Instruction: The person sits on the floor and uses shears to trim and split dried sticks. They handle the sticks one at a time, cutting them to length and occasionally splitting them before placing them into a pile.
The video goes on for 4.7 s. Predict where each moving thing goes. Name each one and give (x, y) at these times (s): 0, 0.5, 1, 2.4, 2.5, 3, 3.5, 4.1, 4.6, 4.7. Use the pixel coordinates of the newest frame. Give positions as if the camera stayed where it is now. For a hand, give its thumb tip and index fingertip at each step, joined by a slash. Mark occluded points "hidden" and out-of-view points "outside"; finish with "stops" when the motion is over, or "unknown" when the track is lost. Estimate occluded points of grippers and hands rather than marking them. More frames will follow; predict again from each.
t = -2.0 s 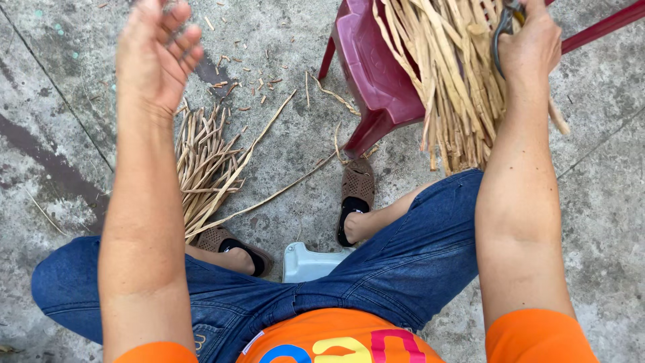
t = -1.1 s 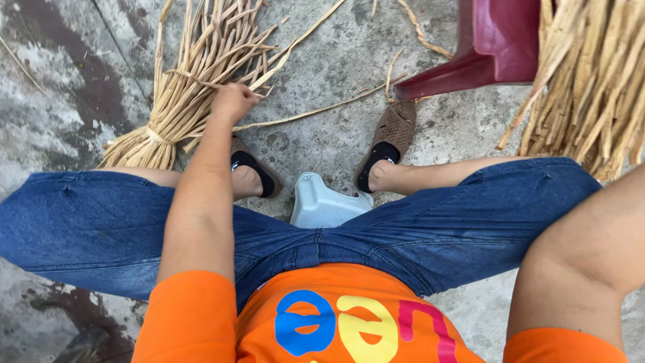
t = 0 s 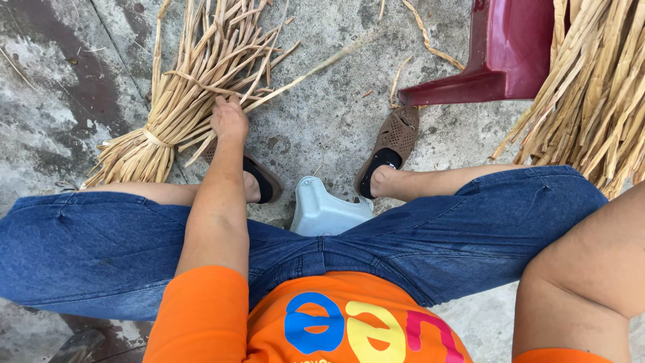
pair of long dried sticks: (274, 91) (266, 152) outside hidden hidden outside outside outside outside outside
left hand: (237, 100)/(233, 85) (270, 110)/(279, 104) outside/(370, 330) outside outside outside outside outside outside outside
right hand: (374, 185)/(364, 183) (501, 225)/(516, 203) outside outside outside outside outside outside outside outside

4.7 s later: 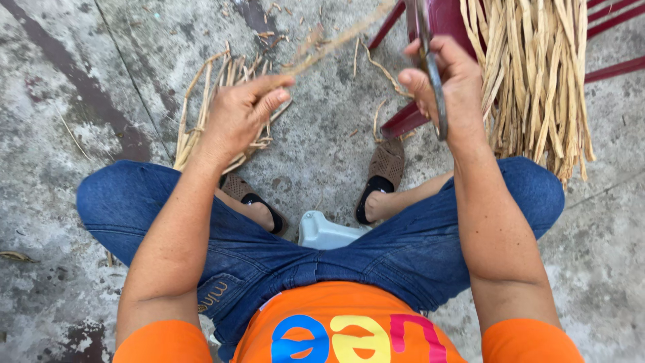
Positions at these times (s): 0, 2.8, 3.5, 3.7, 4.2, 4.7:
metal shears: (427, 58) hidden (466, 52) (416, 69) (488, 92) outside
pair of curly dried strands: (383, 81) (363, 93) (368, 73) (374, 76) (400, 87) (380, 44)
left hand: (285, 92)/(292, 83) (352, 94)/(354, 92) (353, 76)/(357, 74) (378, 85)/(384, 80) (343, 103)/(342, 98) (370, 95)/(361, 95)

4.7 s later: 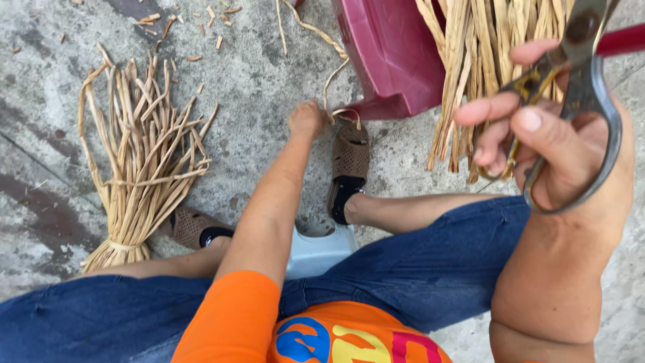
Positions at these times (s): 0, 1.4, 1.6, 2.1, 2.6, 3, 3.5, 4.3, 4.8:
metal shears: (569, 76) (489, 89) (466, 164) (367, 268) (283, 267) (307, 244) (584, 105) (622, 52) (281, 255)
pair of curly dried strands: (329, 86) (241, 69) outside outside outside outside outside (204, 314) outside
left hand: (327, 107)/(316, 105) (246, 38)/(253, 49) (280, 129)/(283, 134) (284, 296)/(308, 266) (291, 264)/(295, 257) (281, 300)/(213, 316) (281, 263)/(293, 262) (187, 253)/(215, 246) (173, 222)/(184, 205)
right hand: (528, 117)/(526, 66) (437, 134)/(458, 86) (413, 192)/(447, 159) (325, 293)/(339, 256) (266, 294)/(273, 254) (270, 281)/(277, 220) (571, 75)/(622, 34) outside (264, 271)/(266, 253)

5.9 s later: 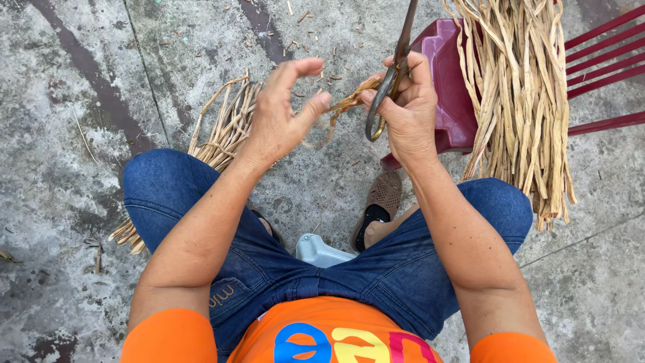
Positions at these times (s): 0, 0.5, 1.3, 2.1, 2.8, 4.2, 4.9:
metal shears: (395, 69) (395, 71) (355, 104) (369, 86) (422, 56) outside hidden
pair of curly dried strands: (348, 103) (318, 93) (298, 73) (300, 71) (359, 112) (561, 130) hidden
left hand: (329, 94)/(320, 68) (327, 92)/(336, 93) (302, 79)/(311, 74) (303, 86)/(313, 87) (344, 131)/(348, 137) (419, 65)/(423, 33) (201, 132)/(186, 122)
right hand: (363, 93)/(389, 65) (372, 90)/(387, 65) (348, 131)/(347, 107) (355, 110)/(358, 90) (393, 76)/(417, 57) (616, 164)/(640, 170) (583, 206)/(592, 194)

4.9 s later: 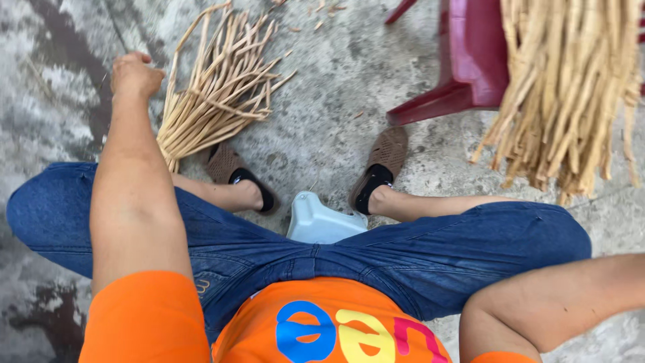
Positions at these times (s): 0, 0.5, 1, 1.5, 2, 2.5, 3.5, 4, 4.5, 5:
metal shears: hidden hidden hidden (368, 47) (331, 23) (336, 16) (387, 1) (354, 2) outside outside
tied bundle of dried sticks: (212, 101) (181, 92) (166, 29) (197, 50) (242, 48) (272, 39) outside outside outside outside
left hand: (171, 71)/(151, 57) (183, 134)/(153, 110) (153, 8)/(141, 1) outside (191, 12)/outside (266, 25)/outside (302, 3)/outside outside outside outside

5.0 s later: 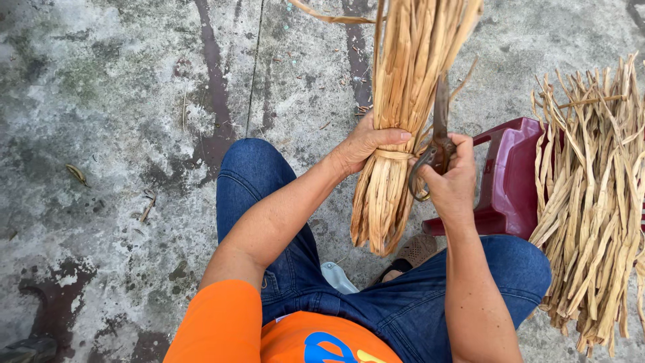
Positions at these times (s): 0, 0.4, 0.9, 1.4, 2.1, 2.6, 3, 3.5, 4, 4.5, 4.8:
metal shears: (438, 141) (482, 142) (494, 138) (498, 137) (493, 149) (549, 167) (413, 159) (394, 168) (430, 147) (451, 149) (433, 172)
tied bundle of dried sticks: (405, 106) (409, 105) (412, 108) (406, 106) (379, 105) (362, 125) (381, 130) (377, 123) (389, 105) (384, 109) (362, 141)
left hand: (406, 134)/(412, 115) (408, 133)/(417, 119) (410, 139)/(421, 125) (402, 136)/(414, 123) (391, 116)/(391, 96) (370, 125)/(376, 103) (389, 143)/(391, 128) (378, 141)/(385, 128) (389, 130)/(396, 117) (389, 137)/(387, 117) (367, 141)/(375, 125)
right hand: (419, 159)/(443, 139) (453, 142)/(476, 131) (459, 143)/(481, 130) (469, 143)/(491, 131) (470, 153)/(494, 141) (499, 162)/(529, 163) (403, 174)/(421, 159) (389, 189)/(401, 168) (414, 161)/(435, 145) (414, 166)/(435, 149) (420, 187)/(435, 168)

